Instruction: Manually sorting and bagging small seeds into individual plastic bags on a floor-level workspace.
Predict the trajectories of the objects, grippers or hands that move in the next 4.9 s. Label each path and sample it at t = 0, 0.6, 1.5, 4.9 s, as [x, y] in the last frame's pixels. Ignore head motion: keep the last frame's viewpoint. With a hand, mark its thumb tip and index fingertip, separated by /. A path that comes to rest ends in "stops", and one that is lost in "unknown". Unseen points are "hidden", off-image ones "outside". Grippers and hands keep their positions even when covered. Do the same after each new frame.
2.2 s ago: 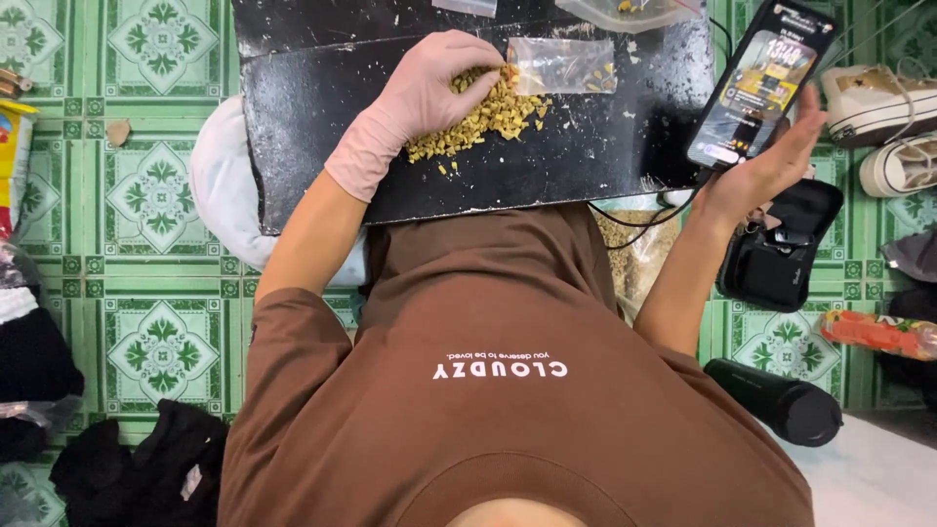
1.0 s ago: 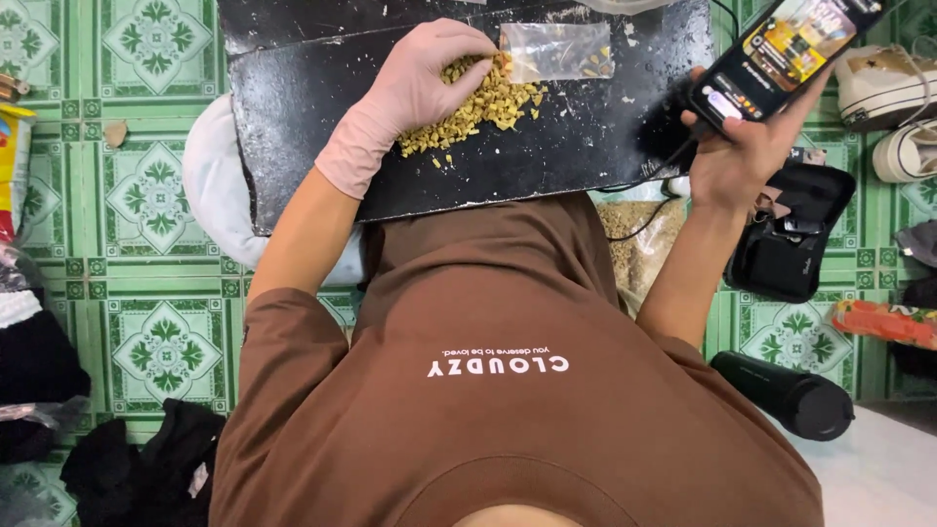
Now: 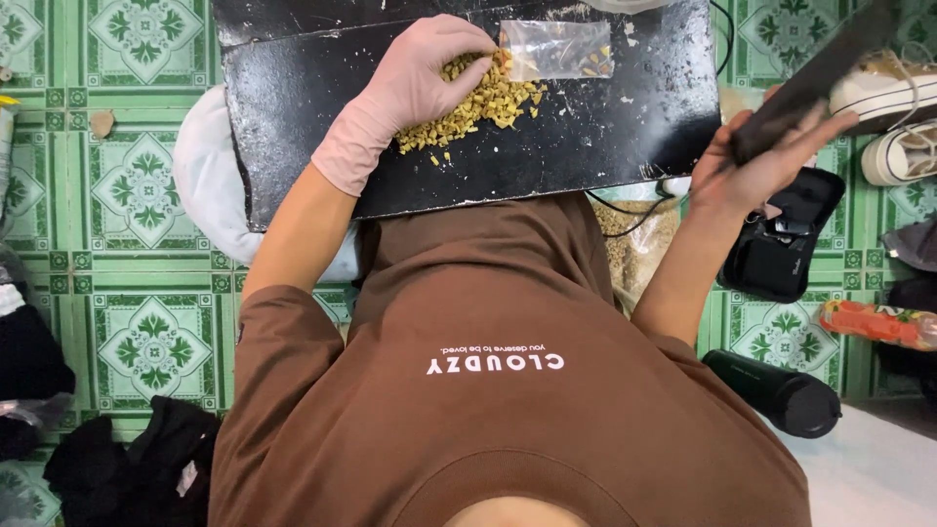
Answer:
black smartphone with charging cable: [813, 83] [824, 153] [657, 124] hidden
right hand: [851, 135]/[814, 76] [918, 188]/[858, 75] [650, 176]/[679, 91] unknown

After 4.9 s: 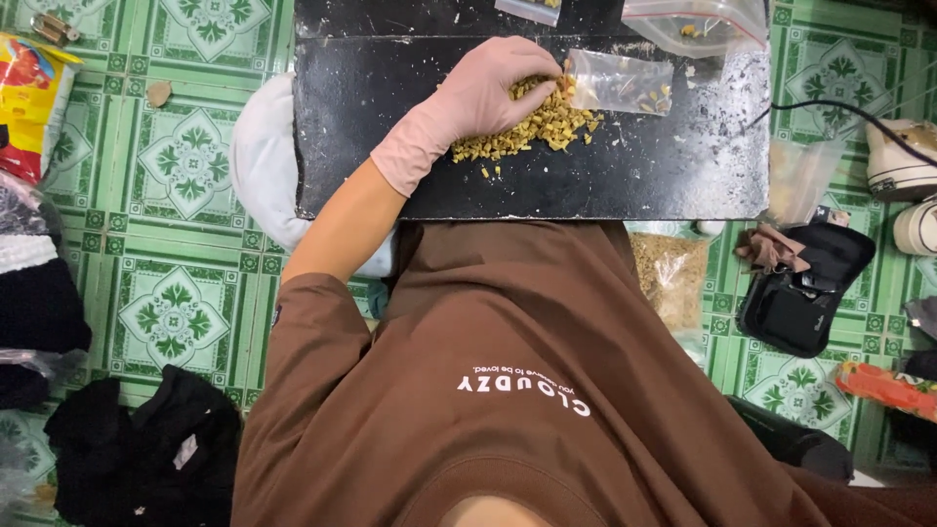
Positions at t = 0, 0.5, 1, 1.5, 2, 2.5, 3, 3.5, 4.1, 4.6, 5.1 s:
black smartphone with charging cable: hidden hidden hidden [782, 82] [764, 86] [760, 90] [752, 95] [747, 95] [747, 94] [740, 98] [750, 102]

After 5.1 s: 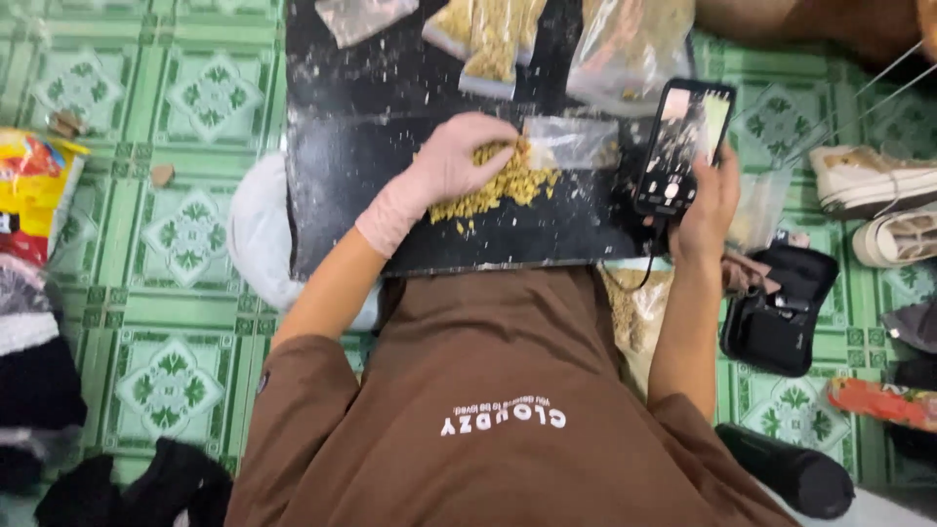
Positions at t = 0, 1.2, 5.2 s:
black smartphone with charging cable: [684, 148] [677, 172] hidden
left hand: [507, 154]/[513, 142] [432, 71]/[434, 58] [445, 95]/[446, 68]

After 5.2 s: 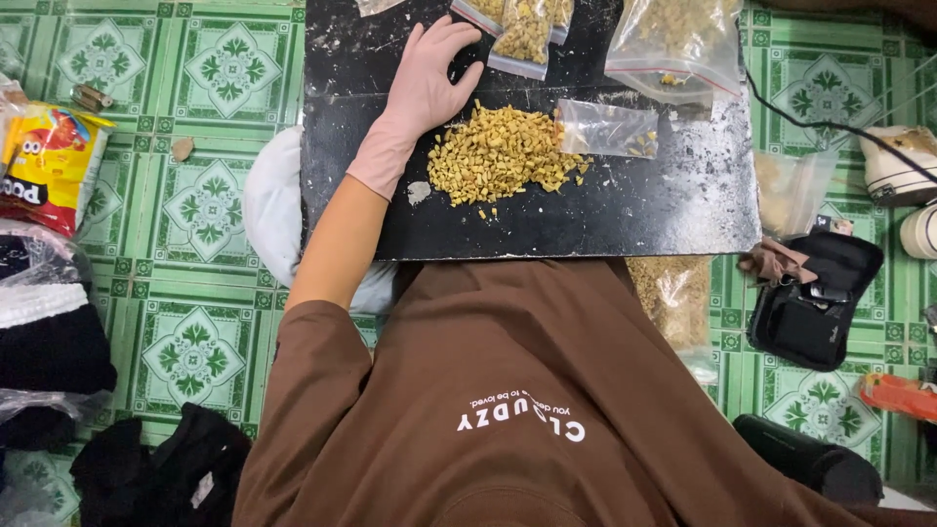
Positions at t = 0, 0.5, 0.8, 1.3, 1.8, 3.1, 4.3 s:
black smartphone with charging cable: hidden hidden hidden [733, 130] [734, 128] [722, 133] [713, 140]

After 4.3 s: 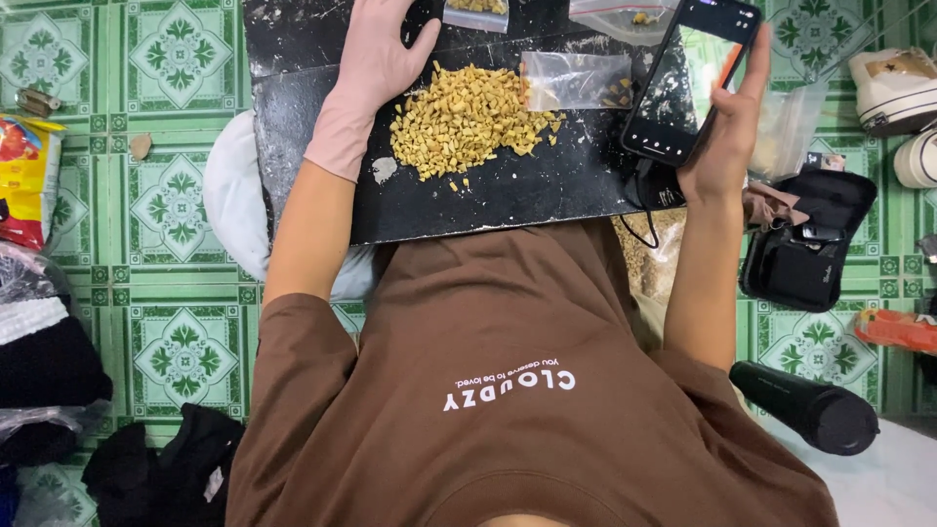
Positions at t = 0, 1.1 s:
black smartphone with charging cable: [691, 81] [754, 78]
right hand: [714, 98]/[760, 22] [815, 72]/[744, 54]

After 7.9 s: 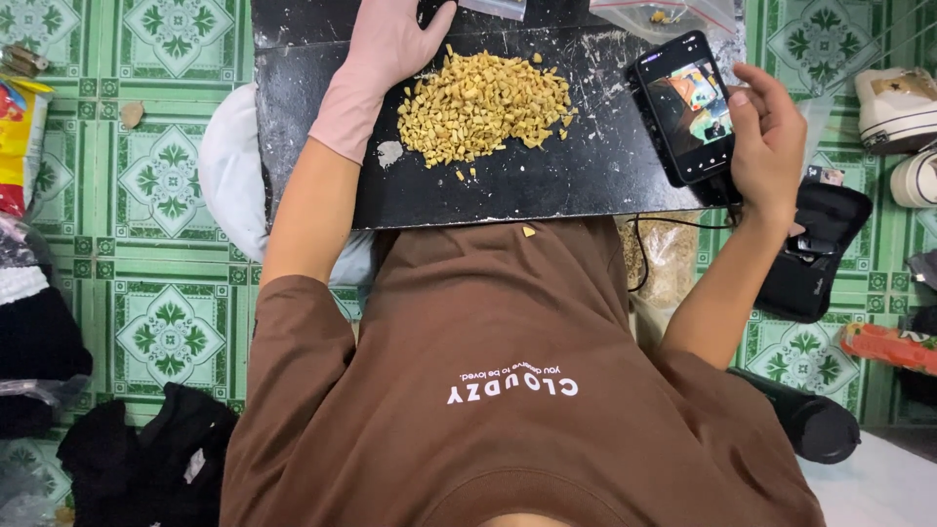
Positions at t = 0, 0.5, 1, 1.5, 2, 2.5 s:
right hand: [737, 100]/[737, 69] [748, 118]/[751, 79] [735, 127]/[747, 82] [732, 126]/[752, 87] [757, 146]/[769, 111] [622, 275]/[622, 283]

